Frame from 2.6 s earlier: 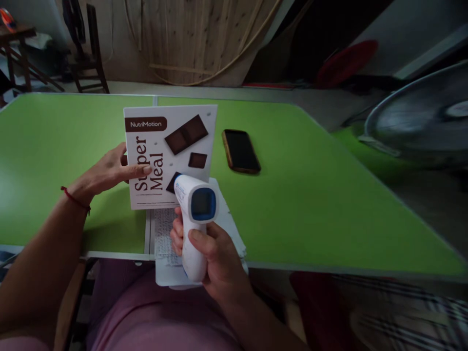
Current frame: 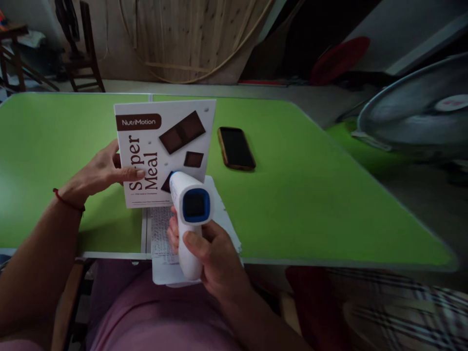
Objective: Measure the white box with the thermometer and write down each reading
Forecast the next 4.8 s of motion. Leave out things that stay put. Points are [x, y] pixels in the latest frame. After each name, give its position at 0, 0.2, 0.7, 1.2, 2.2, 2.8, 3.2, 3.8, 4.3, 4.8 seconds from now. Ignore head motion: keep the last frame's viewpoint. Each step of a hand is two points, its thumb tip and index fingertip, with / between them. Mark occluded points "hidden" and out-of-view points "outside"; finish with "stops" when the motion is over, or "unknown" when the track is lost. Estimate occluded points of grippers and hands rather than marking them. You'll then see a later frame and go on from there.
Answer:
white Super Meal box: [164, 152] [159, 142] [149, 132] [146, 131] [148, 125] stops
white and blue infrared thermometer: [230, 188] [237, 183] [228, 179] [232, 175] stops
black pen: hidden [199, 211] [199, 211] [199, 211] [265, 199] [256, 202] [255, 201] [258, 200] stops
left hand: [149, 176]/[147, 150] [143, 168]/[138, 138] [139, 159]/[126, 132] [143, 163]/[130, 131] [189, 220]/[186, 206] [191, 226]/[189, 211] stops

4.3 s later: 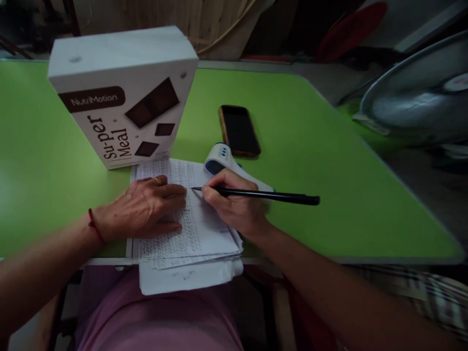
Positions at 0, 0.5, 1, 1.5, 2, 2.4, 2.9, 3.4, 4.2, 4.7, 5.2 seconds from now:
white Super Meal box: [126, 99] [126, 99] [126, 99] [126, 99] [126, 99] [126, 99] [126, 99] [126, 99] [127, 106] [128, 105] [149, 136]
white and blue infrared thermometer: [230, 164] [230, 164] [230, 164] [230, 164] [230, 164] [230, 164] [230, 164] [230, 164] [227, 167] [270, 153] [195, 219]
black pen: [257, 194] [259, 194] [257, 195] [263, 194] [260, 193] [258, 193] [262, 193] [261, 194] [211, 215] stops
left hand: [181, 223]/[180, 207] [179, 222]/[179, 207] [179, 223]/[178, 207] [178, 223]/[178, 207] [179, 223]/[179, 207] [179, 224]/[179, 206] [180, 223]/[179, 206] [179, 224]/[178, 207] [114, 141]/[96, 96] [118, 138]/[116, 125] [132, 154]/[136, 139]
right hand: [204, 188]/[210, 194] [208, 186]/[211, 192] [205, 187]/[211, 193] [210, 186]/[214, 193] [209, 185]/[212, 192] [208, 185]/[211, 192] [210, 186]/[213, 192] [208, 187]/[214, 195] [227, 179]/[231, 157] [240, 175]/[245, 161] [181, 236]/[172, 228]

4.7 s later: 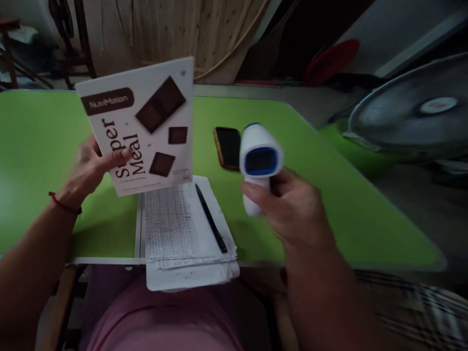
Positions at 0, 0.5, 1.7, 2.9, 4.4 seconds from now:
white Super Meal box: [143, 130] [158, 153] stops
white and blue infrared thermometer: [260, 168] [197, 221] [186, 217] [180, 217] [191, 215]
left hand: [134, 154]/[131, 143] [145, 167]/[147, 155] [148, 169]/[147, 153] [148, 169]/[146, 152] [140, 165]/[140, 148]
right hand: [236, 187]/[240, 175] [185, 235]/[178, 231] [172, 229]/[169, 227] [168, 226]/[163, 216] [191, 227]/[182, 229]

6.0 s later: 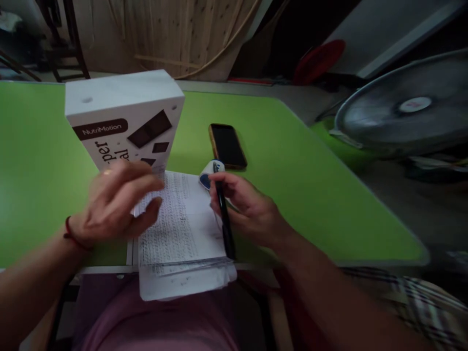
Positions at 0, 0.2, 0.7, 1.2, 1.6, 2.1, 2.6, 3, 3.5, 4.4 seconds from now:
black pen: [224, 213] [264, 217] [254, 211] [248, 212] [247, 214] [248, 214] [251, 213] [249, 212] [255, 214] [253, 213]
left hand: [154, 199]/[160, 184] [172, 210]/[176, 201] [177, 231]/[181, 212] stops
right hand: [209, 202]/[204, 181] [220, 195]/[205, 195] [205, 201]/[207, 204] [202, 202]/[205, 208] [202, 203]/[205, 209] [203, 202]/[206, 208] [205, 202]/[208, 208] [203, 201]/[207, 207] [209, 201]/[210, 206] [208, 202]/[211, 207]

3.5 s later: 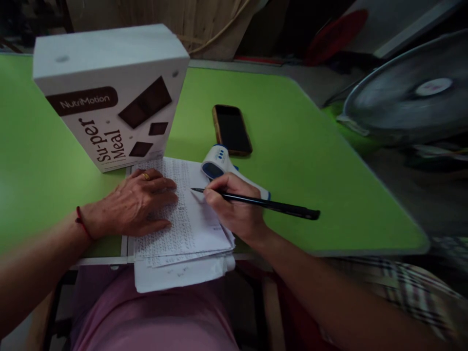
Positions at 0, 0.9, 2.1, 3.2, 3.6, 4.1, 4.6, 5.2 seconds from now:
white Super Meal box: [116, 99] [116, 99] [116, 99] [122, 108] [123, 111] [136, 136] [144, 136] [140, 134]
white and blue infrared thermometer: [227, 168] [227, 168] [227, 168] [227, 168] [222, 171] [224, 211] [165, 210] [158, 210]
black pen: [257, 202] [254, 202] [251, 201] [198, 203] stops
right hand: [208, 189]/[209, 195] [207, 190]/[210, 195] [205, 189]/[207, 196] [199, 201]/[194, 192] [215, 184]/[225, 171] [219, 225]/[191, 201] [154, 217]/[152, 223] [143, 220]/[143, 224]

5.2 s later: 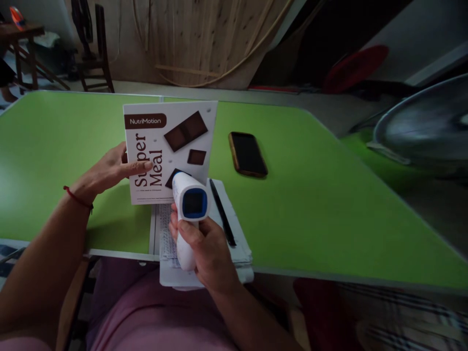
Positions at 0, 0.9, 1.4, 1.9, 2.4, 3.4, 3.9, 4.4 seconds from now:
white Super Meal box: [170, 151] [169, 151] [169, 152] [169, 152] [166, 151] [151, 132] stops
white and blue infrared thermometer: [188, 213] [187, 214] [188, 214] [188, 215] [190, 213] [242, 185] [244, 182] [244, 182]
black pen: [222, 213] [222, 213] [222, 213] [222, 213] [222, 213] [222, 213] [225, 211] [293, 218]
left hand: [159, 166]/[158, 155] [158, 166]/[157, 156] [160, 168]/[157, 160] [158, 169]/[157, 154] [154, 178]/[155, 155] [147, 163]/[137, 143] unknown
right hand: [173, 221]/[171, 226] [171, 222]/[169, 226] [171, 221]/[168, 225] [171, 222]/[168, 226] [172, 220]/[167, 223] [236, 197]/[238, 184] [215, 205]/[210, 193] [245, 197]/[237, 193]

